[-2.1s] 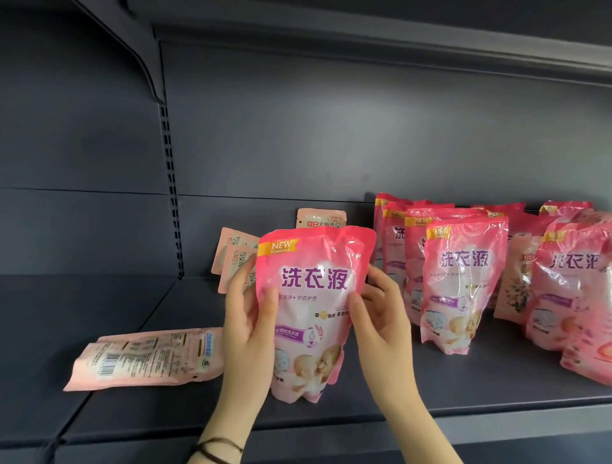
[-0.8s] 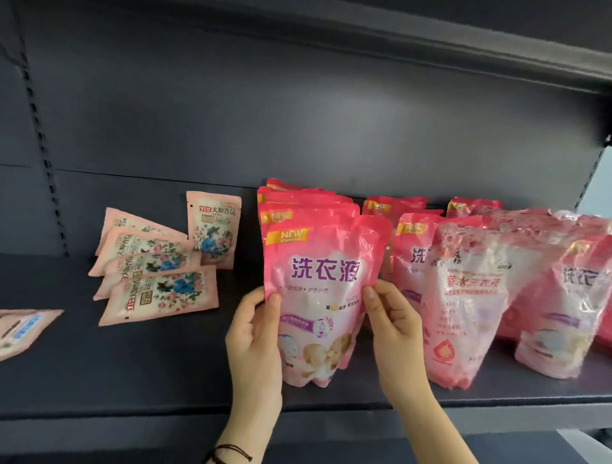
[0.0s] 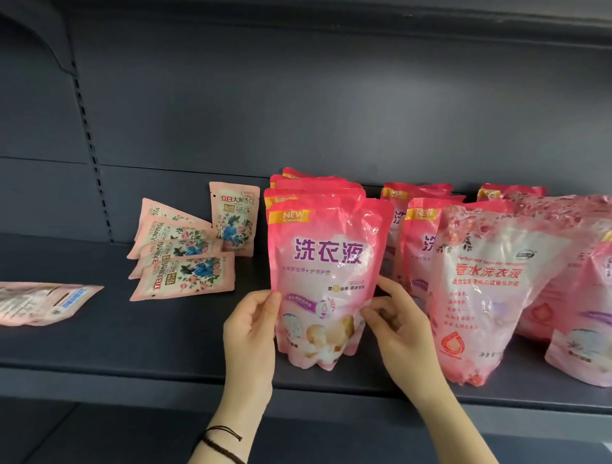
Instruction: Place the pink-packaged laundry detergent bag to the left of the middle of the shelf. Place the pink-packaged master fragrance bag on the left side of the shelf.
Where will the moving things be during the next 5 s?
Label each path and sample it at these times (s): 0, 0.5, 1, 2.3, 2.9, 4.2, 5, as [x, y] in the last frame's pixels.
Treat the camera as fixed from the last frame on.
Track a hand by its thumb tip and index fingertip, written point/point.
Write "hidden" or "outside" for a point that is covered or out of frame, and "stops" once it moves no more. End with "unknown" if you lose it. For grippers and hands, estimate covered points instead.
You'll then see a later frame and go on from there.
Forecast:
pink laundry detergent bag: [323, 282] [325, 286] [325, 289] [331, 284] [329, 281] [338, 281] [338, 281]
left hand: [275, 296]/[284, 297] [280, 308]/[288, 290] [280, 313]/[293, 292] [334, 368]/[286, 279] [325, 363]/[305, 296] [135, 260]/[122, 252] [209, 213]/[212, 214]
right hand: [365, 312]/[362, 278] [352, 338]/[368, 281] [354, 341]/[378, 278] [327, 365]/[355, 282] [328, 364]/[348, 288] [172, 253]/[210, 248] [250, 226]/[254, 229]

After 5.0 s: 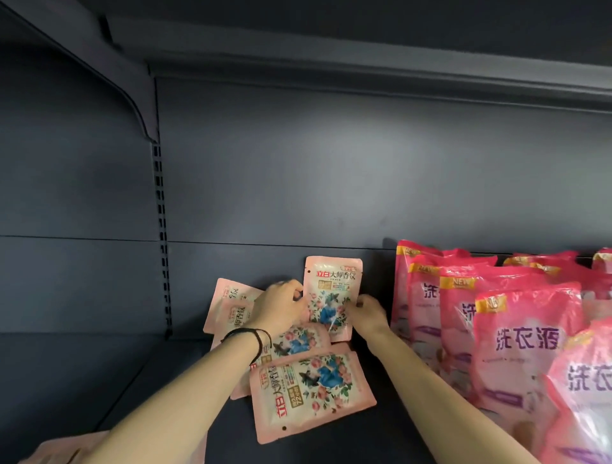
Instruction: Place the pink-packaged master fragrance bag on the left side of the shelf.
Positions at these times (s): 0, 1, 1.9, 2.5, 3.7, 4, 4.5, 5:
peach floral fragrance pouch: [331, 297] [318, 308] [330, 269] stops
peach floral fragrance pouch: [232, 320] [232, 320] [232, 320] [251, 370] [332, 313] [331, 320] stops
left hand: [304, 294]/[301, 293] [305, 331]/[307, 320] [260, 328]/[252, 327] [203, 344]/[199, 346] [303, 297]/[309, 287] [302, 295]/[308, 294] [312, 299]/[316, 296] [306, 322]/[309, 324]
right hand: [347, 304]/[348, 307] [335, 318]/[327, 312] [326, 335]/[336, 330] [220, 344]/[228, 345] [358, 297]/[347, 299] [356, 301]/[344, 304] [364, 298]/[352, 299] [356, 327]/[356, 316]

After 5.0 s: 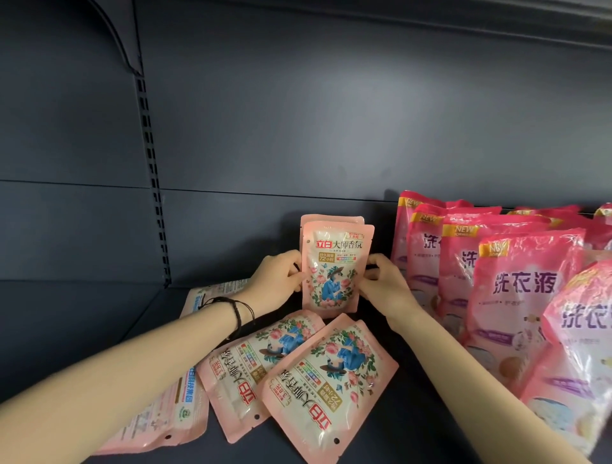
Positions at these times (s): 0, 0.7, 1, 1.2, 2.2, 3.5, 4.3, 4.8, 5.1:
peach floral fragrance pouch: [334, 270] [327, 240] stops
peach floral fragrance pouch: [328, 385] [328, 385] [327, 396] [316, 377] [339, 293] [340, 255] stops
peach floral fragrance pouch: [254, 368] [254, 368] [254, 368] [254, 368] [254, 368] [254, 368] [252, 403] [206, 320] [244, 326]
left hand: [306, 271]/[309, 272] [302, 370]/[263, 369] [289, 374]/[274, 380] [287, 329]/[272, 340] [308, 257]/[318, 260] [229, 444]/[216, 403] [144, 417]/[148, 380] [161, 316]/[165, 308] [208, 327]/[211, 315]
right hand: [355, 276]/[355, 265] [332, 345]/[326, 331] [304, 352]/[291, 333] [297, 333]/[282, 328] [368, 271]/[360, 267] [314, 379]/[328, 361] [197, 383]/[200, 378] [236, 291]/[236, 293] [279, 321]/[272, 315]

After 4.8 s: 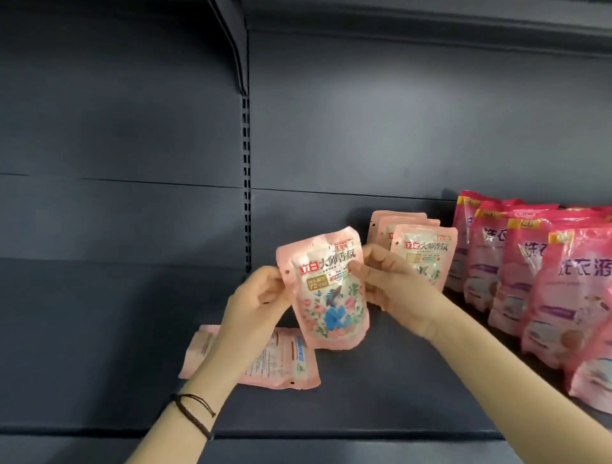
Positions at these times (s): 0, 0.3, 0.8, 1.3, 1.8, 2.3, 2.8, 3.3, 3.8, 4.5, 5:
peach floral fragrance pouch: [325, 289] [346, 297] [422, 283] [440, 290] [446, 282] stops
peach floral fragrance pouch: [310, 281] [310, 281] [310, 281] [310, 281] [310, 281] [301, 283] [292, 260] [297, 247] [314, 241] [452, 296] [462, 309]
left hand: [302, 282]/[300, 278] [331, 293]/[328, 286] [400, 281]/[403, 277] [416, 286]/[413, 282] [327, 289]/[306, 279] [274, 279]/[270, 264] [277, 248]/[273, 250] [285, 243]/[281, 225] [288, 234]/[293, 231] [426, 289]/[432, 279] [437, 312]/[421, 293]
right hand: [350, 267]/[347, 269] [374, 295]/[366, 290] [452, 285]/[445, 282] [468, 296]/[483, 311] [374, 302]/[381, 288] [310, 284]/[310, 266] [308, 249]/[311, 252] [323, 238]/[316, 240] [339, 241]/[334, 243] [482, 289]/[477, 290] [502, 322]/[506, 321]

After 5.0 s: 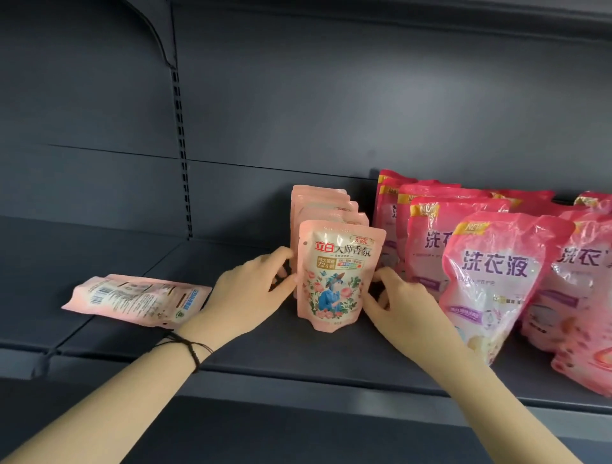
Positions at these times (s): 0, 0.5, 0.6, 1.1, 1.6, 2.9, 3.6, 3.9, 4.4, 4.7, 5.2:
peach floral fragrance pouch: [335, 275] [350, 268] [350, 268] [350, 268] [350, 268] [350, 268] hidden hidden hidden hidden hidden
peach floral fragrance pouch: [139, 300] [139, 300] [139, 300] [118, 294] [136, 267] [287, 274] [341, 296] [337, 290] [332, 288] stops
left hand: [299, 273]/[297, 257] [197, 299]/[195, 281] [151, 303]/[152, 284] [88, 303]/[93, 291] [113, 267]/[126, 242] [252, 258]/[265, 246] [332, 339]/[307, 286] [326, 342]/[308, 281] [315, 337]/[298, 298] [312, 347]/[296, 323] [457, 422]/[415, 371]
right hand: [362, 287]/[372, 288] [235, 297]/[254, 281] [194, 293]/[213, 275] [99, 314]/[113, 279] [140, 242]/[156, 247] [323, 274]/[304, 272] [349, 348]/[384, 293] [340, 347]/[379, 284] [352, 332]/[359, 330] [343, 352]/[363, 344] [489, 411]/[512, 383]

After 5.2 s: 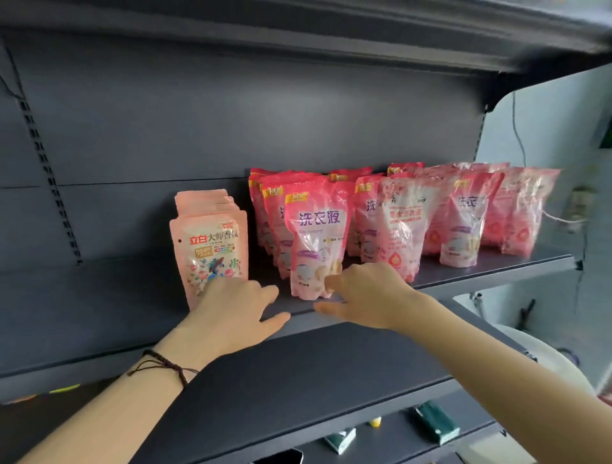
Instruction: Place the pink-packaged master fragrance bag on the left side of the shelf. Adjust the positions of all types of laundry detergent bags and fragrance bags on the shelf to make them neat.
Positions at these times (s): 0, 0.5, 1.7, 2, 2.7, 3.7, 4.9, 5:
pink laundry detergent bag: [467, 218] [467, 218] [467, 218] [467, 218] [467, 218] [458, 225] [446, 225] [446, 225]
left hand: [293, 311]/[275, 296] [464, 284]/[430, 278] [528, 231]/[512, 225] [539, 236]/[524, 207] [538, 234]/[528, 223] [453, 177]/[451, 178] [425, 152]/[420, 154] [418, 152]/[412, 151]
right hand: [312, 300]/[332, 285] [465, 282]/[463, 269] [537, 227]/[536, 226] [528, 232]/[537, 214] [539, 229]/[544, 232] [484, 176]/[483, 179] [462, 154]/[462, 158] [451, 153]/[452, 156]

